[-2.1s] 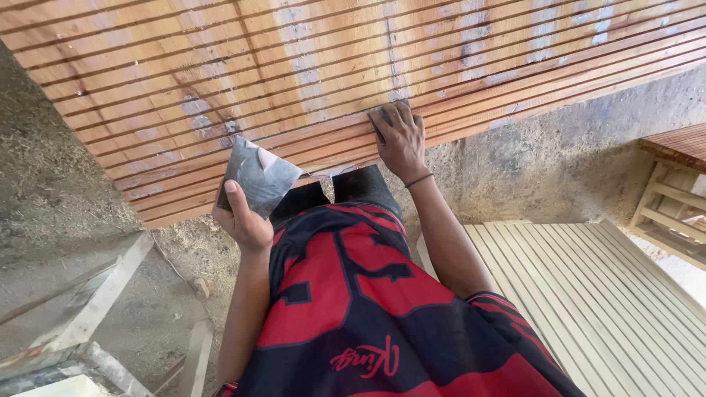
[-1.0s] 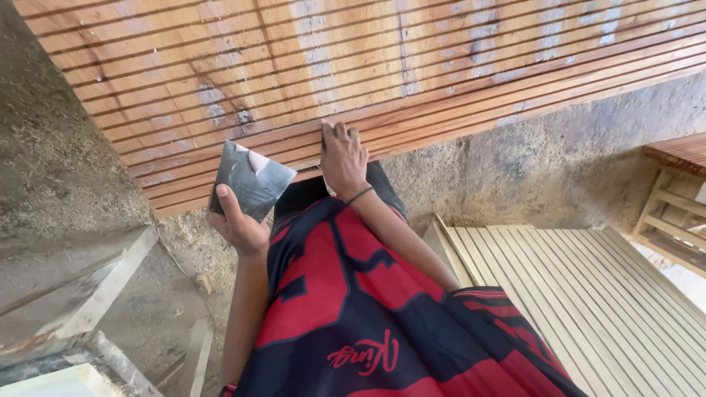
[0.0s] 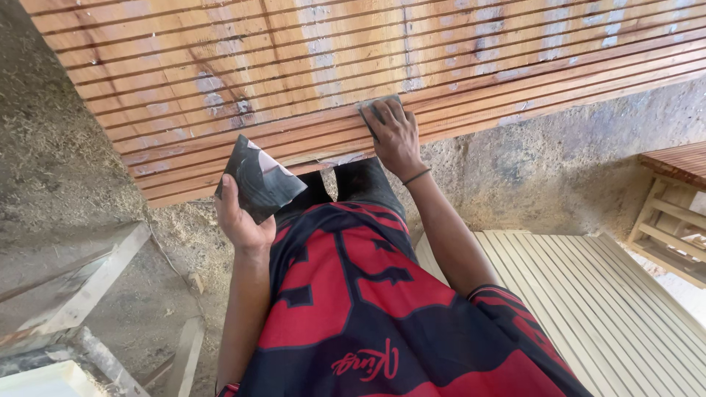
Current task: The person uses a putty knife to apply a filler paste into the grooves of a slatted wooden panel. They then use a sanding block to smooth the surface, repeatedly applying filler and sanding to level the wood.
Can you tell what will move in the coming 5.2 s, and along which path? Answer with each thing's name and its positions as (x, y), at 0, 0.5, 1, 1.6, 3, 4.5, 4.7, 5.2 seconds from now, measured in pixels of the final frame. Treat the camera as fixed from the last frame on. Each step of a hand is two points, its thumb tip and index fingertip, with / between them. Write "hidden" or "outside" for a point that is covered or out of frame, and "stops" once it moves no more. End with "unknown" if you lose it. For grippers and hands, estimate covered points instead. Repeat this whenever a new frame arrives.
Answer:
wide metal putty blade with filler: (263, 180) (268, 179) (271, 175) (263, 180) (324, 173) (274, 174) (259, 194) (274, 191)
small gray-green scraper: (381, 114) (376, 114) (375, 114) (366, 116) (370, 206) (416, 120) (406, 109) (407, 105)
left hand: (223, 178)/(233, 158) (231, 177)/(246, 158) (233, 175)/(250, 155) (226, 178)/(242, 157) (295, 165)/(306, 157) (234, 179)/(244, 154) (223, 205)/(227, 179) (236, 201)/(247, 179)
right hand: (377, 131)/(362, 106) (374, 134)/(358, 105) (374, 134)/(358, 104) (367, 123)/(353, 110) (377, 217)/(360, 202) (405, 137)/(400, 112) (395, 128)/(388, 103) (394, 126)/(388, 98)

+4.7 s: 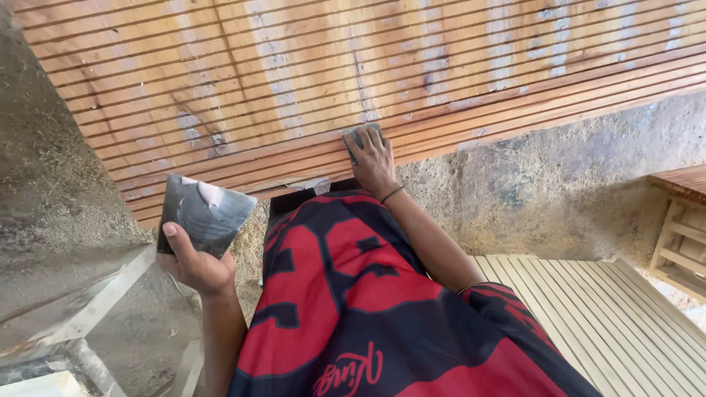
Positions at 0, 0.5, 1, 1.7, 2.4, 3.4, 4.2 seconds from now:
wide metal putty blade with filler: (206, 216) (221, 213) (235, 218) (284, 192) (297, 218) (220, 230) (229, 239)
small gray-green scraper: (363, 140) (364, 136) (359, 127) (346, 208) (375, 223) (374, 137) (371, 122)
left hand: (169, 225)/(179, 203) (182, 221)/(199, 203) (199, 227)/(217, 213) (241, 190)/(267, 157) (266, 232)/(288, 192) (202, 247)/(193, 242) (223, 251)/(193, 255)
right hand: (354, 157)/(345, 135) (354, 155)/(346, 130) (353, 132)/(350, 133) (356, 225)/(324, 217) (365, 248)/(342, 237) (367, 147)/(360, 134) (371, 128)/(368, 128)

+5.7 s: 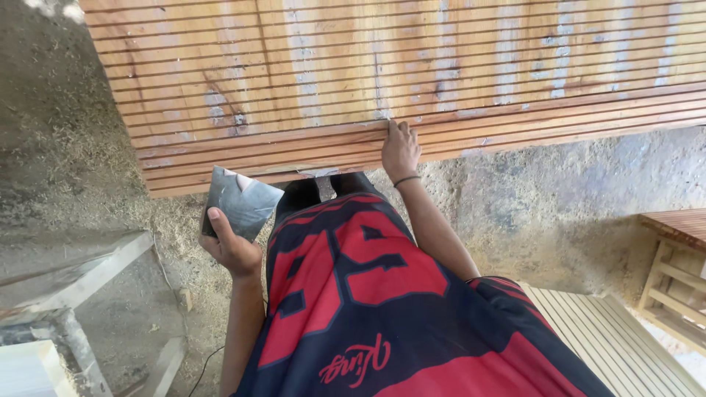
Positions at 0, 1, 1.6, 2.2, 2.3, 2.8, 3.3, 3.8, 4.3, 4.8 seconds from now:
wide metal putty blade with filler: (242, 204) (322, 151) (335, 147) (243, 182) (245, 188) (254, 193) (245, 201) (262, 190) (248, 202) (283, 185)
small gray-green scraper: (395, 128) (367, 171) (394, 157) (402, 129) (398, 128) (394, 134) (412, 119) (409, 124) (415, 122) (382, 136)
left hand: (219, 215)/(222, 203) (292, 145)/(309, 135) (312, 140)/(332, 131) (208, 184)/(215, 163) (211, 191)/(220, 170) (223, 196)/(233, 175) (212, 204)/(221, 186) (229, 191)/(241, 176) (215, 207)/(227, 189) (253, 179)/(265, 160)
right hand: (389, 134)/(391, 123) (374, 187)/(356, 168) (395, 188)/(377, 170) (397, 139)/(392, 124) (392, 140)/(386, 124) (388, 138)/(383, 127) (409, 124)/(404, 120) (398, 137)/(394, 120) (413, 126)/(409, 122) (375, 140)/(371, 132)

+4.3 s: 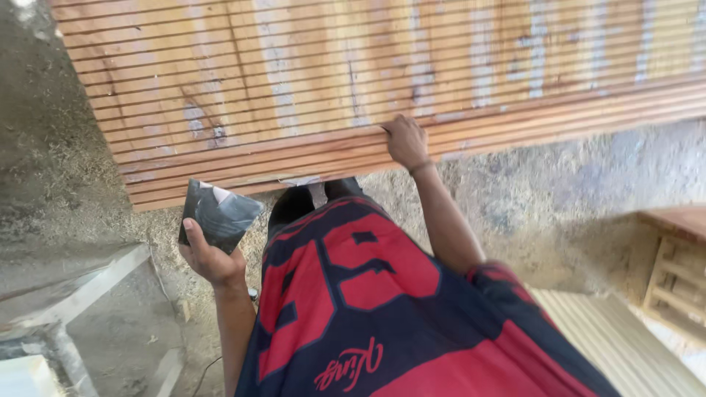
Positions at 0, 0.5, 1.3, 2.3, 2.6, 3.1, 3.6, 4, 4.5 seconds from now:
wide metal putty blade with filler: (219, 216) (254, 198) (299, 168) (281, 165) (305, 173) (321, 178) (296, 175) (308, 172) (250, 183)
small gray-green scraper: (392, 129) (359, 145) (370, 169) (334, 200) (373, 186) (363, 205) (388, 168) (372, 182) (403, 131)
left hand: (185, 223)/(198, 204) (222, 193)/(236, 174) (266, 159)/(289, 139) (243, 151)/(267, 129) (267, 151)/(294, 154) (296, 177)/(326, 165) (253, 182)/(282, 166) (279, 179)/(299, 191) (211, 190)/(236, 177)
right hand: (390, 134)/(386, 130) (353, 149)/(349, 141) (378, 186)/(352, 165) (358, 212)/(324, 205) (388, 195)/(370, 183) (370, 226)/(347, 226) (395, 190)/(368, 177) (370, 217)/(344, 198) (401, 136)/(392, 127)

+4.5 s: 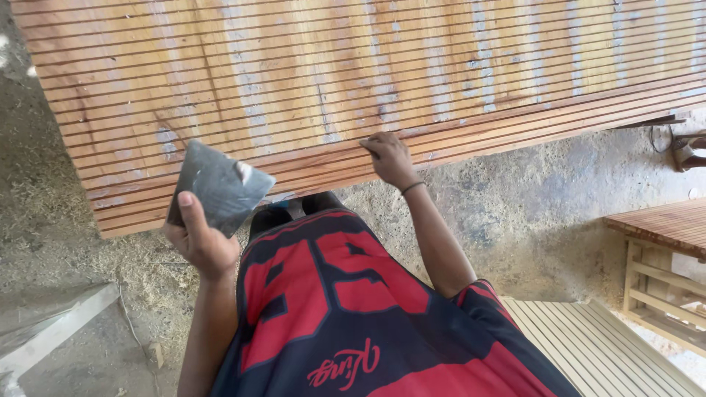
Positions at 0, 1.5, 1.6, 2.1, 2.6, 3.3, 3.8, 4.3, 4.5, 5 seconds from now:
wide metal putty blade with filler: (222, 189) (208, 216) (212, 208) (222, 204) (224, 202) (205, 219) (262, 182) (273, 181) (278, 191) (268, 108)
small gray-green scraper: (372, 146) (371, 150) (369, 148) (370, 150) (371, 146) (375, 145) (324, 164) (335, 197) (329, 195) (348, 128)
left hand: (182, 195)/(208, 184) (171, 223)/(181, 213) (178, 214)/(191, 201) (190, 206)/(203, 193) (192, 203)/(208, 191) (170, 222)/(184, 205) (231, 177)/(247, 161) (244, 161)/(271, 159) (264, 178)/(288, 162) (240, 115)/(251, 94)
right hand: (370, 150)/(361, 142) (371, 158)/(363, 143) (366, 160)/(359, 142) (364, 163)/(355, 144) (364, 158)/(355, 144) (371, 149)/(372, 138) (331, 176)/(316, 154) (344, 212)/(322, 189) (332, 218)/(311, 199) (360, 132)/(343, 125)

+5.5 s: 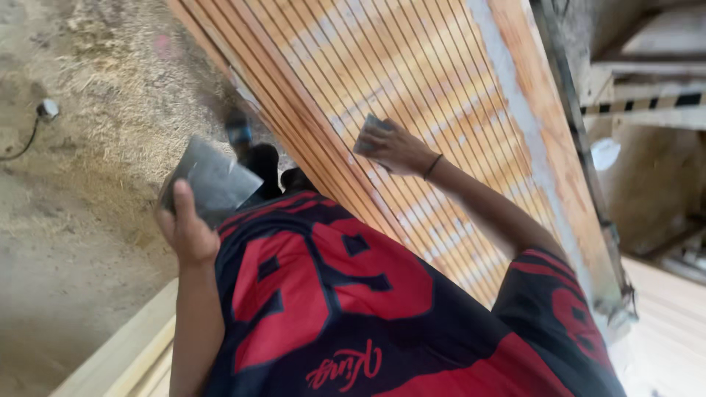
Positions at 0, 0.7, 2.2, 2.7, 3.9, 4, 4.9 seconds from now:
wide metal putty blade with filler: (212, 184) (205, 261) (224, 256) (228, 257) (226, 249) (230, 250) (323, 182)
small gray-green scraper: (373, 138) (354, 139) (356, 136) (353, 140) (356, 133) (359, 141) (368, 203)
left hand: (178, 180)/(190, 163) (177, 279)/(177, 259) (199, 269)/(209, 251) (206, 275)/(204, 262) (200, 265)/(206, 251) (205, 260)/(214, 244) (288, 166)/(308, 149)
right hand: (382, 163)/(365, 153) (375, 146)/(353, 159) (378, 143)/(357, 156) (375, 145)/(360, 157) (371, 150)/(349, 140) (362, 149)/(345, 147) (376, 215)/(362, 193)

